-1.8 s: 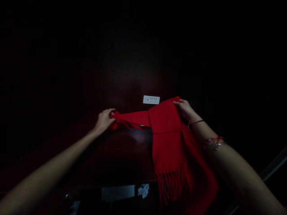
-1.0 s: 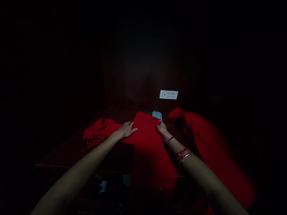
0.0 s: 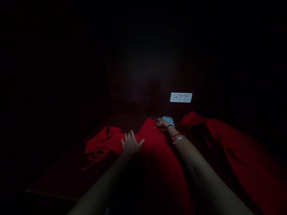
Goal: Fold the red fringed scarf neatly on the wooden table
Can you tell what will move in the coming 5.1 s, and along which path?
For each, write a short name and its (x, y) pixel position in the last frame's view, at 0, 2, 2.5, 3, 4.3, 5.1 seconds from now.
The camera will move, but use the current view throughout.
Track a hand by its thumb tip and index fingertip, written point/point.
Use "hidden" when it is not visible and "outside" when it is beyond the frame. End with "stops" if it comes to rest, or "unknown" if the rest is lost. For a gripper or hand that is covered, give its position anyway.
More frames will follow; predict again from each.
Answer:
red fringed scarf: (153, 145) (154, 152) hidden hidden (156, 152) (161, 156)
right hand: (155, 127)/(156, 124) (157, 148)/(158, 138) (157, 147)/(158, 138) unknown

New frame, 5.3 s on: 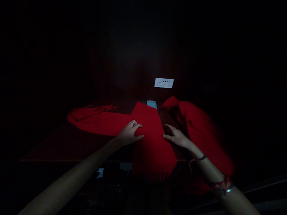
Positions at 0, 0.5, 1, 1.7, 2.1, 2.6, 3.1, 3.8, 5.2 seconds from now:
left hand: (143, 136)/(142, 127) (136, 136)/(140, 131) (131, 137)/(136, 138) (140, 140)/(147, 135) (142, 124)/(142, 118) (143, 123)/(142, 117) (143, 127)/(141, 120) (141, 124)/(141, 119) (138, 128)/(132, 121)
right hand: (162, 134)/(163, 124) (169, 138)/(162, 131) (163, 136)/(158, 133) (157, 138)/(156, 128) (148, 127)/(150, 119) (148, 124)/(149, 118) (149, 128)/(150, 120) (151, 121)/(153, 114) (139, 125)/(136, 119)

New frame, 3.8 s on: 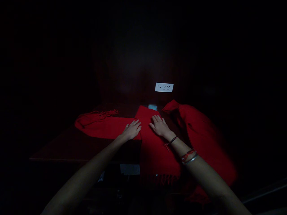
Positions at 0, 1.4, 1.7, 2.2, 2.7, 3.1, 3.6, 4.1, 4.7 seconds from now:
red fringed scarf: (145, 133) (145, 133) (142, 135) (141, 135) (140, 135) (142, 133) (142, 133) (142, 133) (138, 134)
left hand: (142, 127)/(142, 122) (139, 132)/(133, 125) (138, 137)/(133, 129) (140, 137)/(131, 128) (138, 141)/(130, 131) (135, 127)/(134, 121) (142, 129)/(142, 123) (102, 122)/(97, 113) (127, 102)/(126, 100)
right hand: (152, 124)/(154, 118) (140, 128)/(137, 123) (140, 127)/(138, 122) (141, 125)/(142, 124) (136, 128)/(139, 124) (142, 128)/(144, 121) unknown

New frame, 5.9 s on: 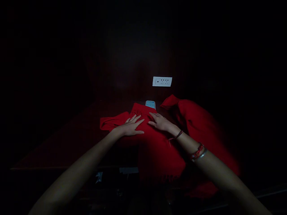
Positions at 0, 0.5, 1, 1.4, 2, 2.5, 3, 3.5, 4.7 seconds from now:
red fringed scarf: (147, 133) (144, 134) (144, 132) (145, 133) (145, 133) (144, 132) (143, 127) (131, 126) (127, 130)
left hand: (144, 132)/(144, 120) (138, 124)/(138, 118) (134, 131)/(134, 129) (133, 132)/(135, 131) (132, 134)/(137, 134) (136, 134)/(138, 126) (128, 121)/(125, 115) (104, 106)/(105, 102) (114, 109)/(115, 106)
right hand: (148, 124)/(148, 115) (149, 121)/(150, 116) (162, 131)/(162, 131) (161, 131)/(159, 127) (164, 132)/(159, 131) (153, 132)/(153, 123) (154, 126)/(150, 119) (141, 124)/(141, 118) (136, 122)/(132, 119)

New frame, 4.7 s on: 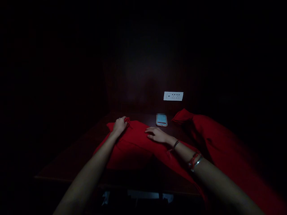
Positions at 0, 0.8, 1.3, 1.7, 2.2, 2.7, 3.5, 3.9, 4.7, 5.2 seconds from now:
left hand: (127, 122)/(128, 119) (130, 122)/(130, 120) (133, 126)/(127, 115) (134, 127)/(130, 117) (139, 129)/(133, 119) (136, 126)/(131, 118) (127, 129)/(130, 127) (135, 131)/(136, 131) (134, 126)/(135, 125) (139, 128)/(131, 119)
right hand: (148, 136)/(144, 133) (139, 124)/(137, 125) (138, 124)/(137, 124) (138, 123)/(137, 124) (151, 129)/(151, 124) (143, 130)/(140, 125) (139, 128)/(137, 127) (139, 129)/(137, 127) (136, 124)/(135, 124) (151, 126)/(148, 122)

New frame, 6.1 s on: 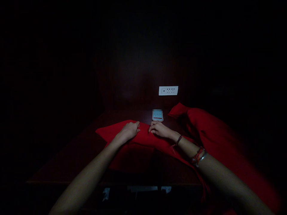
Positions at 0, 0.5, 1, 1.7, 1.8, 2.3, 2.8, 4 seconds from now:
red fringed scarf: (141, 143) (142, 145) (142, 146) (142, 146) (144, 147) (147, 147) (147, 141) (152, 135)
left hand: (140, 129)/(138, 128) (140, 129)/(140, 127) (138, 128)/(138, 123) (134, 127)/(137, 122) (136, 127)/(138, 122) (133, 128)/(135, 127) (126, 129)/(125, 124) (119, 127)/(120, 123)
right hand: (151, 131)/(149, 133) (147, 124)/(145, 122) (141, 132)/(142, 130) (144, 128)/(144, 128) (153, 125)/(152, 126) (161, 125)/(163, 128) (177, 142)/(175, 133) (192, 129)/(186, 130)

